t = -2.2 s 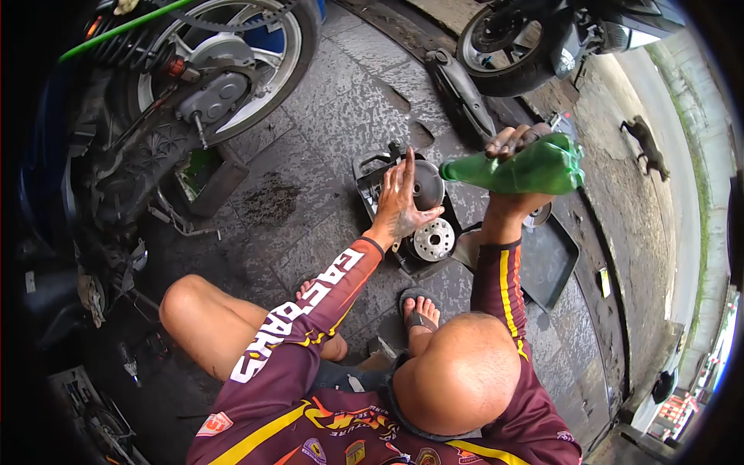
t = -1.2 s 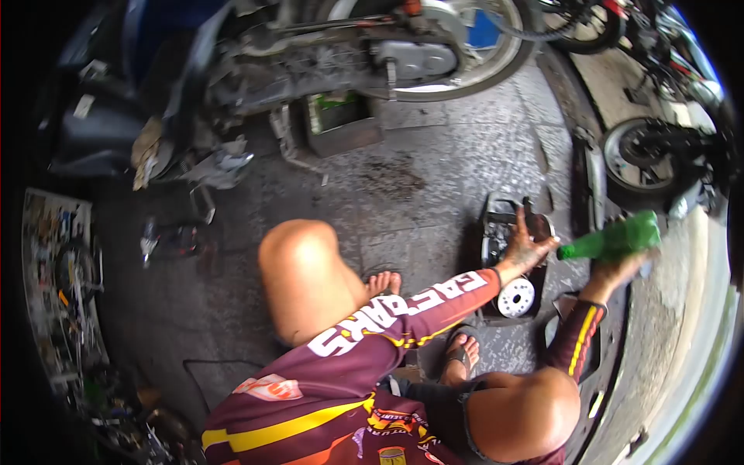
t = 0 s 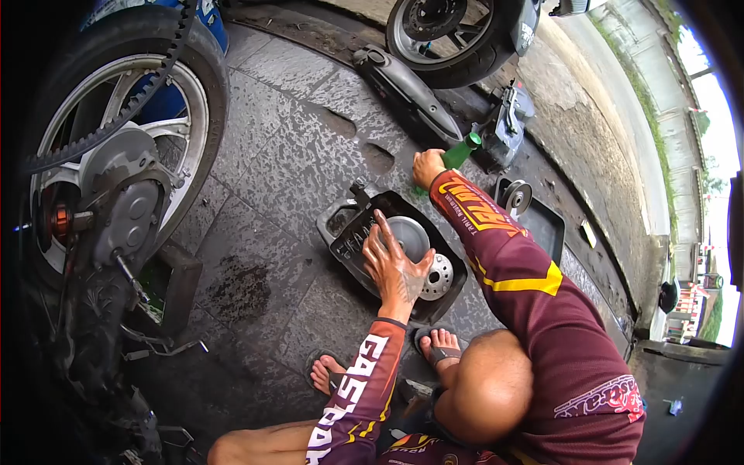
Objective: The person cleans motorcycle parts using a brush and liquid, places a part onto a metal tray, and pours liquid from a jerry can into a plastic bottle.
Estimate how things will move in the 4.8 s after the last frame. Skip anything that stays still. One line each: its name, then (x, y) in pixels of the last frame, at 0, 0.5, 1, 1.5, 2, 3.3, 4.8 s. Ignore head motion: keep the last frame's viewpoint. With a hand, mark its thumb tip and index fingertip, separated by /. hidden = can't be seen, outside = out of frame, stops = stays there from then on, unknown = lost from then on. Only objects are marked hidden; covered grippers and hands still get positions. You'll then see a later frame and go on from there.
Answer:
green plastic bottle: (453, 157) (455, 171) (448, 169) (441, 176) stops
silver metal pulley disc: (403, 241) (395, 239) (398, 240) (407, 243) (537, 243) (542, 210) (541, 210)
small green bottle cap: (474, 139) (479, 162) (469, 158) stops
left hand: (429, 252)/(376, 212) (421, 250)/(365, 210) (425, 252)/(372, 210) (425, 257)/(389, 210) (532, 265)/(560, 219) (537, 226)/(562, 202) (410, 308)/(394, 316)
right hand: (418, 175)/(421, 166) (418, 182)/(424, 175) (398, 178)/(425, 164) (495, 89)/(489, 76) (538, 320)/(545, 322) (538, 320)/(544, 323) (524, 279)/(522, 266)

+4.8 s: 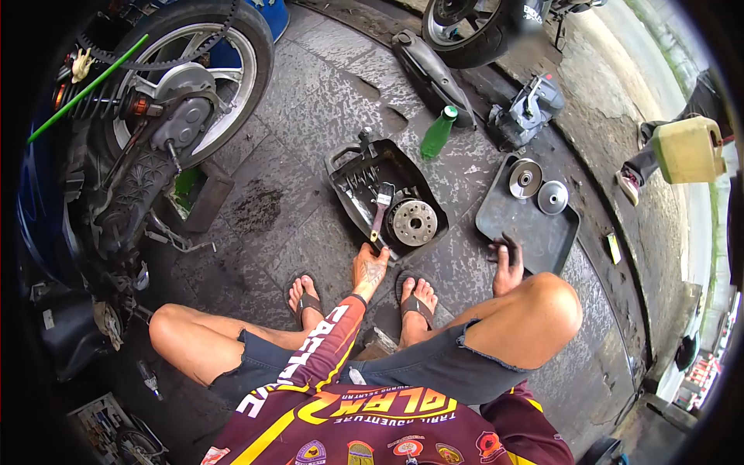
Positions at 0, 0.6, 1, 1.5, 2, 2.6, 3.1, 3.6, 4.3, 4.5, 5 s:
yellowish jerry can with red strap: (688, 151) (688, 151) (688, 151) (554, 361) (556, 352) (572, 307) (581, 266) (405, 96) (257, 231) (257, 228) (258, 214)
cream jerry can cap: hidden (659, 327) (659, 327) (577, 397) (578, 389) (609, 317) (627, 219) (293, 49) (129, 265) (130, 266) (133, 243)
left hand: (389, 248)/(375, 255) (378, 243)/(358, 253) (360, 235)/(359, 248) (356, 340)/(357, 325) (352, 307)/(355, 282) (488, 340)/(506, 319) (328, 389)/(310, 383) (91, 301)/(68, 262) (183, 216)/(174, 209) (183, 219)/(179, 214) (184, 219)/(179, 189)
right hand: (505, 246)/(507, 234) (497, 306)/(492, 305) (521, 354)/(517, 349) (521, 355)/(524, 349) (580, 354)/(575, 340) (490, 363)/(517, 323) (564, 269)/(581, 227) (266, 152)/(283, 43) (199, 228)/(204, 189) (206, 222)/(210, 186) (210, 207)/(220, 177)

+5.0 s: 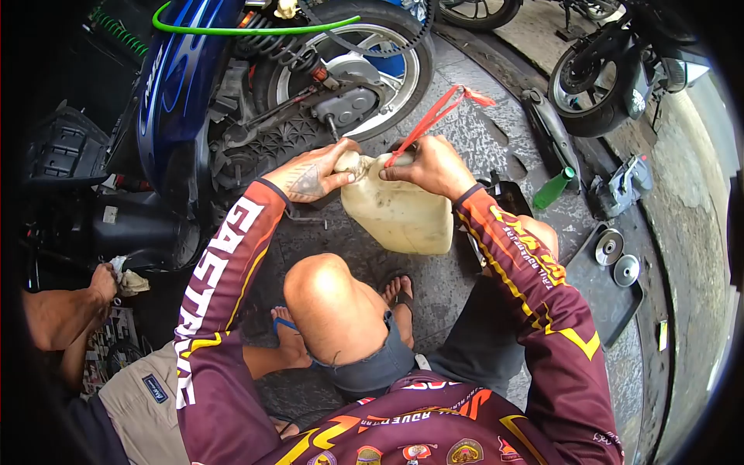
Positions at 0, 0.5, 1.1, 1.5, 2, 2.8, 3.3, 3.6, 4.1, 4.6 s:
yellowish jerry can with red strap: (398, 206) (401, 207) (408, 210) (413, 210) (416, 232) (419, 240) (418, 239) (421, 240) (422, 241) (431, 244)
cream jerry can cap: (348, 165) (358, 175) (371, 182) (378, 181) (386, 204) (397, 219) (393, 218) (395, 221) (387, 162) (425, 180)
left hand: (354, 178)/(354, 153) (369, 171)/(334, 173) (388, 192)/(363, 174) (378, 199)/(383, 168) (405, 210)/(374, 192) (406, 231)/(388, 201) (406, 229)/(377, 211) (402, 232)/(388, 207) (404, 172)/(378, 160) (424, 189)/(430, 171)
right hand: (387, 178)/(398, 159) (384, 193)/(396, 177) (404, 198)/(409, 177) (412, 201)/(420, 180) (419, 231)/(430, 212) (428, 250)/(438, 231) (428, 252)/(435, 231) (428, 251)/(436, 230) (428, 254)/(437, 232) (562, 169)/(574, 162)

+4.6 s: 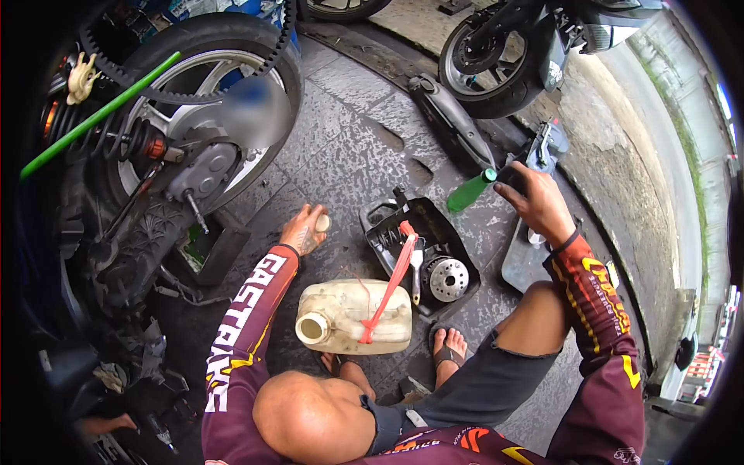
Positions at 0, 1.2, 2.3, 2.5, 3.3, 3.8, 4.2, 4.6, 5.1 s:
green plastic bottle: (470, 192) (296, 188) (252, 278) (260, 276) (269, 282) (258, 285) (254, 318) (252, 334) (230, 357)
yellowish jerry can with red strap: (355, 316) (355, 316) (355, 316) (355, 316) (355, 316) (355, 316) (355, 316) (354, 314) (298, 350)
cream jerry can cap: (322, 223) (336, 216) stops
small green bottle cap: (491, 174) (290, 178) (270, 230) (275, 229) (280, 225) (348, 201) (344, 211) stops
left hand: (323, 235)/(324, 212) (313, 200)/(305, 185) (280, 274)/(276, 273) (287, 265)/(282, 266) (290, 267)/(286, 269) (258, 261)/(267, 254) (255, 298)/(258, 286) (230, 308)/(242, 288) (226, 342)/(225, 316)
right hand: (496, 191)/(506, 176) (285, 186)/(304, 158) (283, 246)/(256, 237) (285, 235)/(278, 216) (291, 238)/(274, 230) (356, 199)/(345, 191) (399, 233)/(395, 217) (376, 339)/(381, 298) (314, 360)/(288, 336)

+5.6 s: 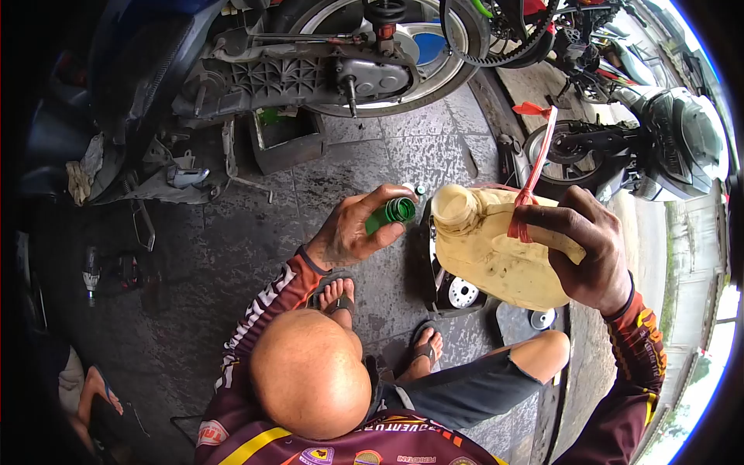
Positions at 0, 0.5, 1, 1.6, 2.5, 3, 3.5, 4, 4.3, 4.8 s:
green plastic bottle: (374, 223) (407, 236) (411, 244) (415, 250) (418, 256) (419, 258) (422, 259) (424, 260) (427, 260) (438, 260)
yellowish jerry can with red strap: (506, 248) (525, 256) (526, 265) (529, 269) (528, 274) (529, 275) (530, 277) (532, 277) (533, 278) (542, 283)
left hand: (403, 226)/(409, 193) (436, 245)/(445, 217) (443, 259)/(451, 231) (447, 265)/(457, 239) (448, 272)/(461, 246) (451, 274)/(462, 248) (448, 274)/(462, 253) (451, 275)/(466, 251) (454, 277)/(469, 252) (464, 278)/(478, 254)
right hand: (550, 247)/(524, 218) (555, 258)/(528, 232) (559, 262)/(524, 243) (552, 268)/(522, 248) (550, 274)/(520, 254) (549, 275)/(520, 253) (550, 278)/(522, 256) (551, 280)/(524, 258) (553, 281)/(526, 261) (561, 284)/(535, 263)

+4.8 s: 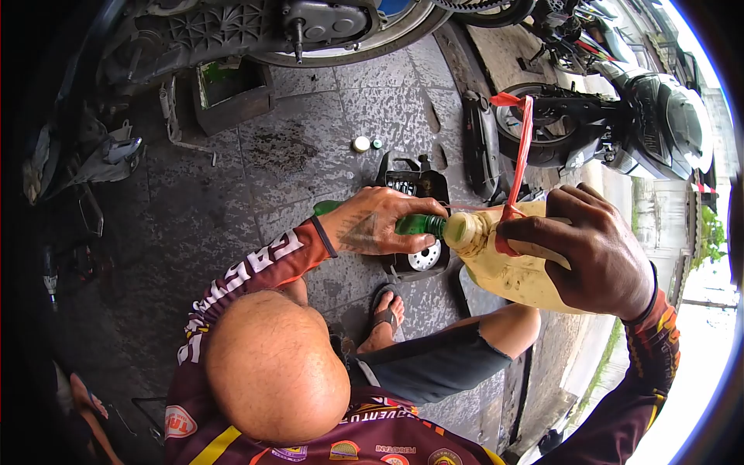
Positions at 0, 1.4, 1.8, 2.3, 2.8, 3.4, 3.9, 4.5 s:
green plastic bottle: (394, 223) (463, 228) (469, 229) (469, 227) (469, 227) (464, 226) stops
yellowish jerry can with red strap: (520, 257) (560, 270) (559, 268) (557, 265) (555, 265) stops
left hand: (425, 245)/(441, 217) (482, 248)/(495, 233) stops
right hand: (543, 262)/(514, 235) (571, 269)/(558, 247) (571, 267)/(558, 245) (570, 265)/(555, 241) (569, 262)/(553, 240) (565, 260)/(549, 238) stops

